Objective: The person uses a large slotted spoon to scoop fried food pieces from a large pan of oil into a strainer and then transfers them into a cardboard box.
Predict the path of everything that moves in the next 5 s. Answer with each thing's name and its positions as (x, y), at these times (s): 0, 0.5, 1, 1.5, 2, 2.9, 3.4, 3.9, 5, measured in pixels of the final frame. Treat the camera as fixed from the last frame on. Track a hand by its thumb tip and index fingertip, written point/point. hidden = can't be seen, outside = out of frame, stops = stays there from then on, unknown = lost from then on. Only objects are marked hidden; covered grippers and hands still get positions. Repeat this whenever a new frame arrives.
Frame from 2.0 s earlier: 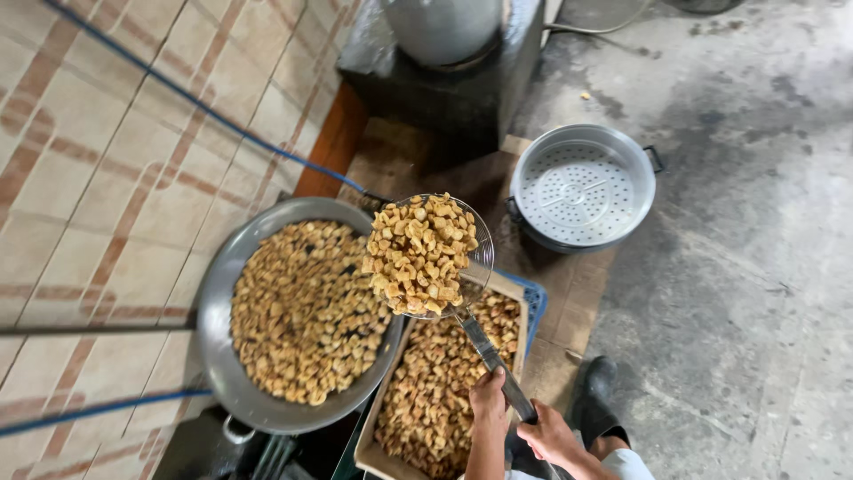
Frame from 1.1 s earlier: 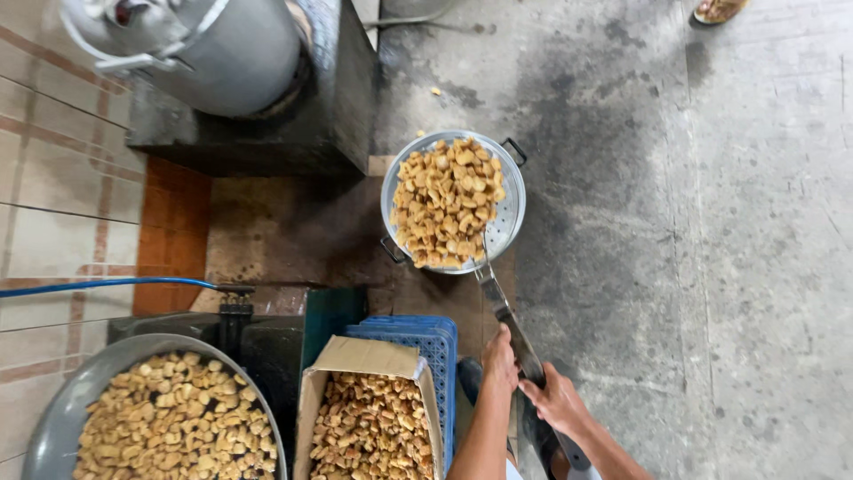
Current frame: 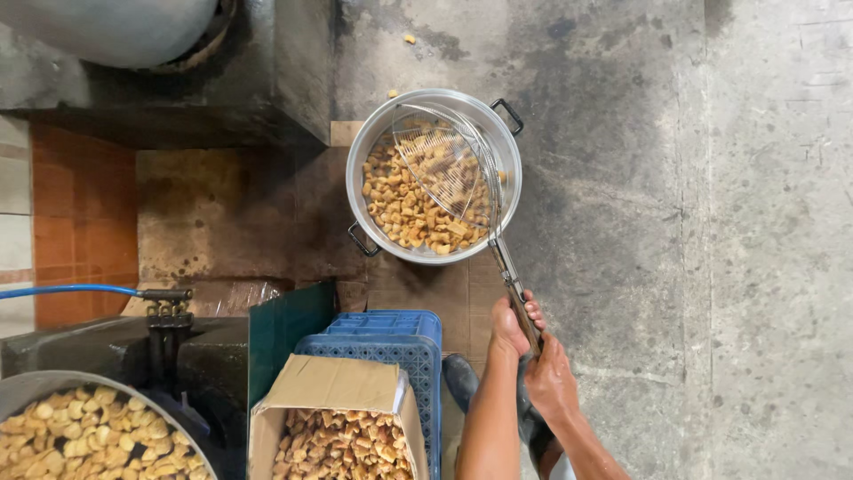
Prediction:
long-handled wire skimmer: (494, 240) (482, 280) outside outside outside outside outside outside outside
left hand: (515, 292)/(526, 297) (518, 340)/(528, 343) outside outside outside outside outside outside outside
right hand: (538, 359)/(545, 336) (543, 431)/(555, 429) outside outside outside outside outside outside outside

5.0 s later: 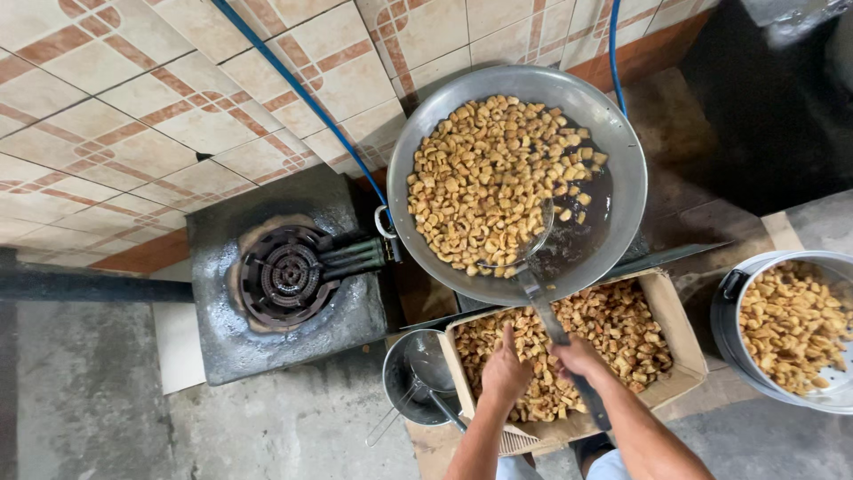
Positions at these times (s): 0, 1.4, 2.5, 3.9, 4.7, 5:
long-handled wire skimmer: (522, 271) (607, 305) stops
scoop of golden fried pieces: (496, 220) (566, 243) stops
left hand: (523, 365)/(501, 326) (586, 363)/(566, 334) (578, 352)/(567, 330) (578, 363)/(570, 344) (584, 368)/(574, 346) (581, 371)/(574, 348)
right hand: (549, 349)/(554, 353) (669, 415)/(675, 409) (676, 424)/(670, 418) (655, 417)/(663, 422) stops

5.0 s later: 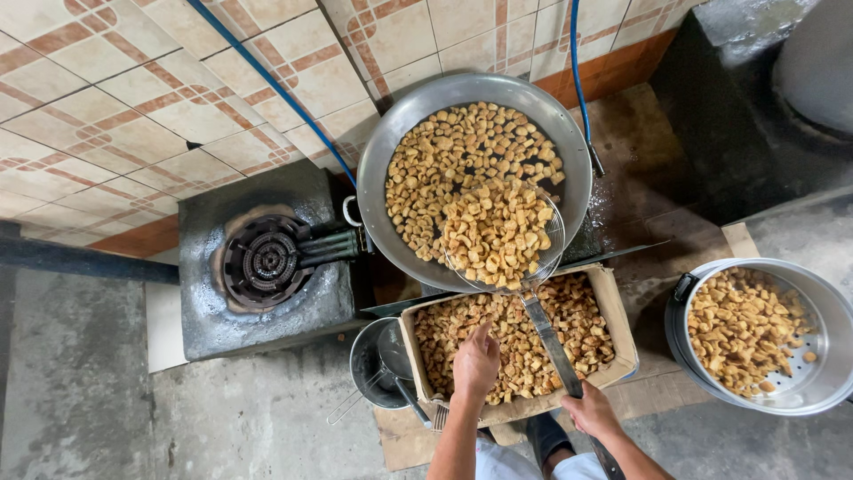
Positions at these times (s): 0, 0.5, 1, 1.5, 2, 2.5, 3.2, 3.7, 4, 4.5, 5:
long-handled wire skimmer: (529, 295) (528, 295) (528, 293) (523, 305) (500, 312) (496, 323) (504, 329) (584, 360) (710, 397) (821, 455) (813, 447)
scoop of golden fried pieces: (496, 233) (496, 232) (498, 229) (493, 236) (484, 237) (485, 241) (490, 241) (565, 251) (703, 293) (819, 380) (780, 370)
left hand: (489, 341)/(487, 322) (490, 345)/(487, 327) (495, 349)/(490, 332) (490, 355)/(489, 336) (457, 361)/(459, 342) (455, 362)/(458, 344) (499, 389)/(491, 371) (584, 432)/(575, 422) (680, 466)/(666, 445) outside outside
right hand: (560, 397)/(568, 397) (560, 398)/(567, 401) (557, 398)/(564, 399) (550, 411)/(557, 412) (515, 420)/(523, 420) (501, 438)/(512, 428) (503, 446)/(510, 448) outside outside outside outside

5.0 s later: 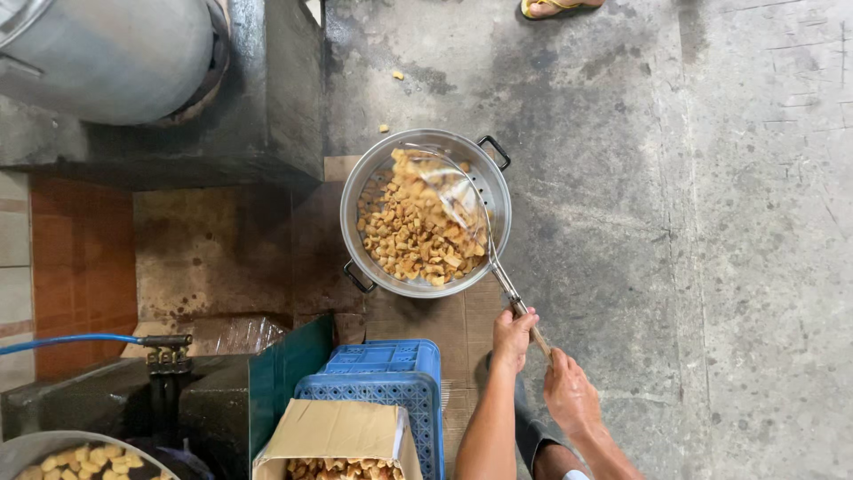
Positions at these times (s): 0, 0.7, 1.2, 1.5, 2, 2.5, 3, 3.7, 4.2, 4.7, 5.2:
long-handled wire skimmer: (493, 260) (516, 277) outside outside outside outside outside outside outside outside outside
scoop of golden fried pieces: (433, 207) (399, 220) stops
left hand: (536, 316)/(532, 310) (560, 353)/(546, 340) outside outside outside outside outside outside outside outside outside
right hand: (549, 372)/(554, 352) (560, 417)/(568, 399) outside outside outside outside outside outside outside outside outside

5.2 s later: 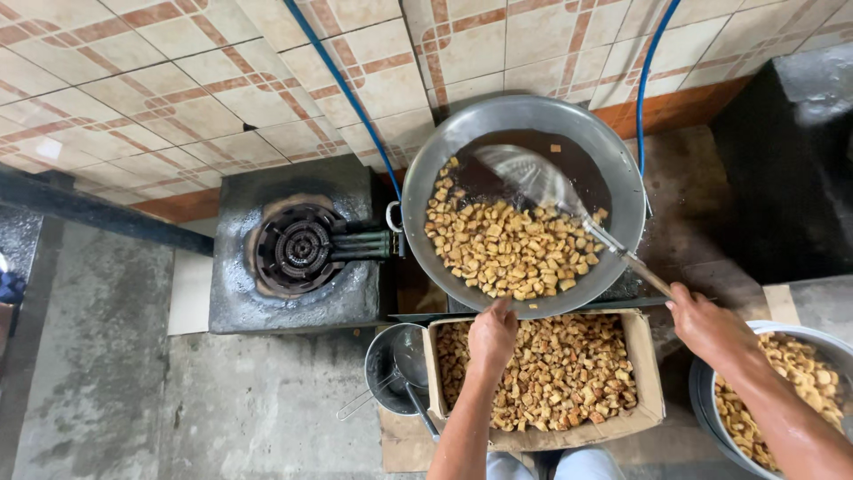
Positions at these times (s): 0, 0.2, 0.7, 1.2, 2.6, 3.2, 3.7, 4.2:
long-handled wire skimmer: (589, 225) (632, 219) (573, 295) (532, 290) (534, 283) (559, 338) (563, 339) (552, 345)
scoop of golden fried pieces: hidden hidden hidden (504, 228) (512, 222) (535, 270) (541, 270) (534, 276)
left hand: (510, 312)/(510, 301) (522, 295)/(512, 269) (506, 324)/(498, 303) (493, 326)/(486, 308) (524, 343)/(521, 326) (552, 401)/(549, 383) (563, 412)/(554, 398) (582, 415)/(580, 416)
right hand: (671, 304)/(676, 294) (680, 305)/(692, 308) (589, 369)/(594, 375) (555, 369)/(562, 376) (563, 398)/(574, 402) (586, 456)/(593, 451) (585, 450)/(593, 457) (570, 462)/(577, 470)

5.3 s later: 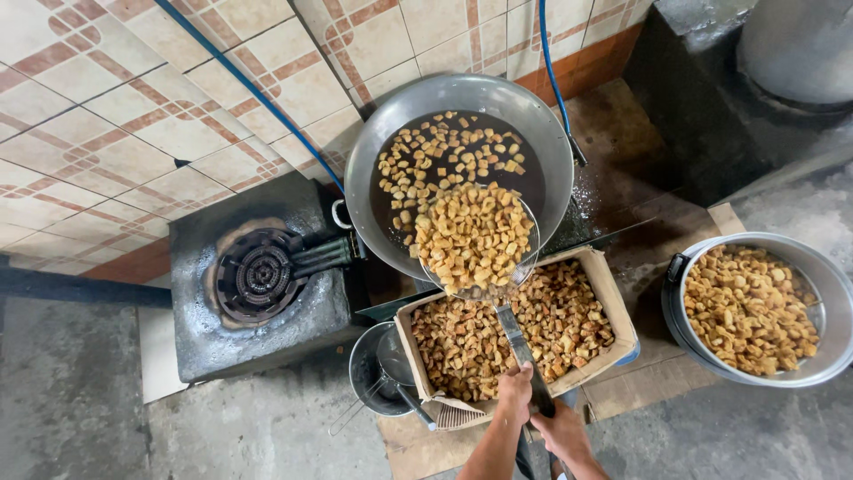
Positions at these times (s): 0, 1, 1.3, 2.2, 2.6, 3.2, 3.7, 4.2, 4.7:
long-handled wire skimmer: (503, 305) (489, 308) (484, 313) (484, 316) (485, 319) (567, 322) (760, 395) (835, 423) (816, 402)
scoop of golden fried pieces: (473, 237) (463, 238) (462, 249) (462, 247) (464, 249) (571, 242) (814, 328) outside (843, 340)
left hand: (530, 357)/(536, 360) (512, 368)/(515, 372) (509, 369)/(513, 372) (506, 374)/(506, 376) (505, 378)/(505, 376) (568, 387)/(572, 386) (721, 461)/(719, 468) (783, 462)/(782, 474) (774, 450)/(768, 445)
right hand: (533, 412)/(540, 418) (510, 420)/(521, 429) (505, 424)/(516, 435) (507, 428)/(512, 433) (505, 433)/(510, 440) (556, 443)/(557, 448) outside outside (744, 462)/(752, 464)

